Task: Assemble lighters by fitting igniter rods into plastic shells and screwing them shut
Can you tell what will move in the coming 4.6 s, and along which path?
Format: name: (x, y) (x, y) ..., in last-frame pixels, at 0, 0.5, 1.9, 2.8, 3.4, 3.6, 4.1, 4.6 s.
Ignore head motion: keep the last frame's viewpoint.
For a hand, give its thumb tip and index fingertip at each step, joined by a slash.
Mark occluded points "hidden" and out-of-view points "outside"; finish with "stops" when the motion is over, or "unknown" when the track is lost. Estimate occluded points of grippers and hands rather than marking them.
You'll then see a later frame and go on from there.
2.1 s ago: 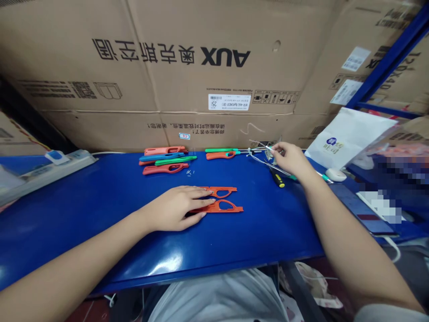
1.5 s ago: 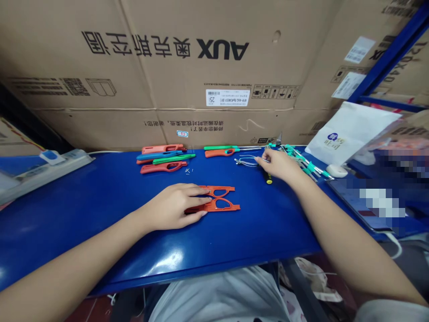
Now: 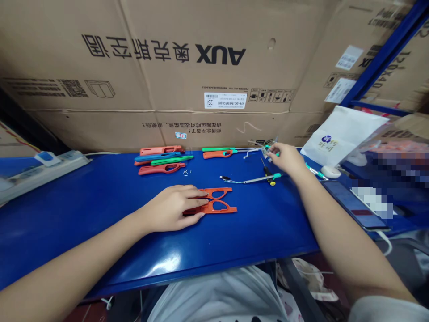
metal igniter rod with teal tip and wires: (258, 179) (258, 179) (234, 197) (233, 199) (234, 192) (234, 192) (235, 186) (237, 200)
left hand: (202, 213)/(211, 204) (202, 214)/(211, 204) (209, 202)/(211, 197) (210, 206)/(212, 203) (201, 202)/(210, 186) (202, 202)/(208, 189) (200, 195)/(204, 186) (202, 195)/(205, 195)
right hand: (268, 155)/(268, 154) (267, 155)/(269, 151) (217, 203)/(216, 201) (217, 206)/(216, 207) (224, 196)/(224, 194) (226, 194)/(226, 194) (228, 188)/(228, 189) (231, 202)/(229, 204)

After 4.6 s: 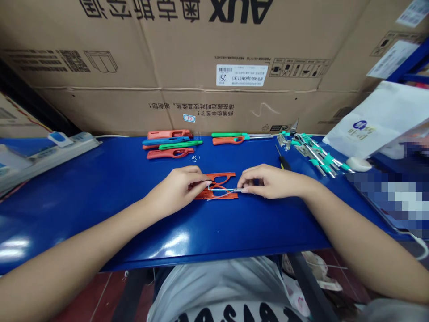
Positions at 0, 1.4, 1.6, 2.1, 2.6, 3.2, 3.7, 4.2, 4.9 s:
left hand: (211, 182)/(215, 182) (208, 189)/(209, 191) (209, 189)/(210, 192) (210, 187)/(209, 191) (210, 186)/(208, 191) (212, 188)/(212, 192) (212, 190)/(212, 191) (210, 191)/(214, 191) (209, 194)/(216, 192)
right hand: (243, 192)/(239, 193) (235, 191)/(235, 191) (234, 193)/(238, 192) (228, 199)/(221, 197) (221, 200)/(218, 197) (222, 197)/(225, 198) (227, 199)/(225, 203) (239, 192)/(239, 190) (234, 194)/(231, 190)

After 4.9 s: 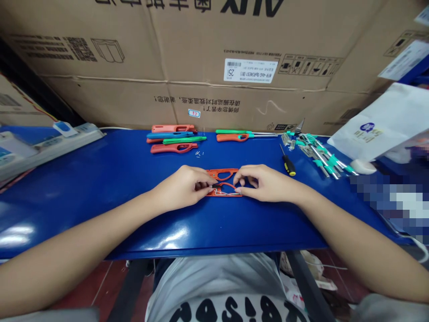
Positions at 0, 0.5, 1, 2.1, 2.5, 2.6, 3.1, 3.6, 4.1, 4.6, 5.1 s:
orange lighter shell half: (217, 191) (217, 193) (217, 195) (216, 200) (216, 201) (216, 199) (215, 196) (216, 194) stops
left hand: (212, 189)/(219, 188) (217, 190)/(225, 186) (219, 192)/(224, 191) (220, 196)/(226, 194) (219, 196)/(225, 195) (218, 198)/(225, 195) (215, 200)/(221, 197) (221, 201)/(225, 195) (222, 201)/(225, 195) (221, 200)/(224, 195) (217, 200)/(224, 192)
right hand: (238, 190)/(235, 187) (227, 194)/(218, 190) (230, 195)/(220, 195) (240, 203)/(235, 207) (237, 204)/(230, 206) (235, 203)/(232, 207) (240, 204)/(234, 209) (236, 198)/(232, 192) (234, 196)/(229, 188) (233, 197)/(225, 190) (229, 198)/(224, 188)

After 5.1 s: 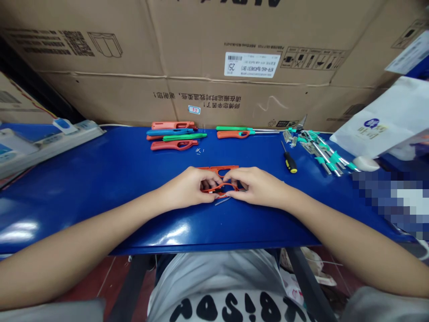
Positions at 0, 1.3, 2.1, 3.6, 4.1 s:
orange lighter shell half: (216, 190) (221, 189) (223, 190) stops
teal plastic trigger: hidden hidden hidden (238, 165) (234, 179)
left hand: (217, 197)/(224, 189) (218, 187)/(223, 183) (214, 194)/(220, 192) (217, 182)/(223, 179) (217, 185)/(225, 182)
right hand: (229, 195)/(224, 185) (243, 165)/(243, 163) (298, 144)/(298, 136) (237, 173)/(244, 166) (240, 176)/(231, 176)

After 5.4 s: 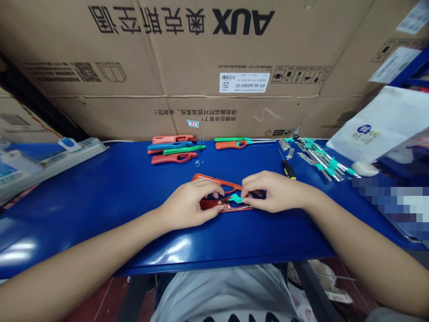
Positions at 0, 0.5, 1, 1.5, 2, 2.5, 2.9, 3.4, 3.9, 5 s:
orange lighter shell half: (221, 206) (220, 206) (219, 206) (219, 207) (217, 202) (218, 201) (218, 200) (217, 198) (220, 198) (220, 200)
teal plastic trigger: (235, 199) (231, 203) (228, 202) (228, 202) (227, 204) (226, 203) (225, 202) (225, 201) (229, 197) (231, 198)
left hand: (218, 206)/(223, 198) (220, 205)/(224, 202) (217, 205)/(224, 203) (218, 205)/(222, 202) (223, 208)/(229, 201) (226, 205)/(227, 199) (224, 204)/(226, 198) (225, 203)/(229, 195) (218, 196)/(224, 193) (220, 206)/(229, 207)
right hand: (246, 200)/(244, 205) (243, 204)/(242, 211) (239, 205)/(239, 212) (240, 206)/(240, 213) (233, 211)/(234, 208) (233, 211)/(236, 201) (234, 208)/(227, 196) (233, 205)/(225, 196) (238, 201)/(233, 191) (249, 201)/(241, 201)

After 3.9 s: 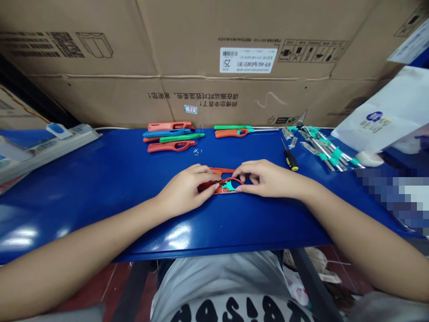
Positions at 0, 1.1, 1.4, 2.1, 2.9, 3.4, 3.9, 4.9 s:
small clear gas tank: hidden hidden hidden hidden hidden (287, 134) (292, 139) (222, 176)
left hand: (217, 185)/(223, 183) (219, 195)/(228, 196) (219, 195)/(227, 196) (220, 196)/(227, 197) (220, 196)/(231, 196) (219, 201)/(232, 196) (218, 199)/(236, 192) (224, 179)/(223, 174)
right hand: (237, 191)/(233, 181) (248, 191)/(241, 190) (247, 191)/(242, 191) (245, 190)/(243, 189) (242, 191)/(241, 188) (286, 138)/(279, 133) (293, 147)/(293, 141) (234, 193)/(234, 177)

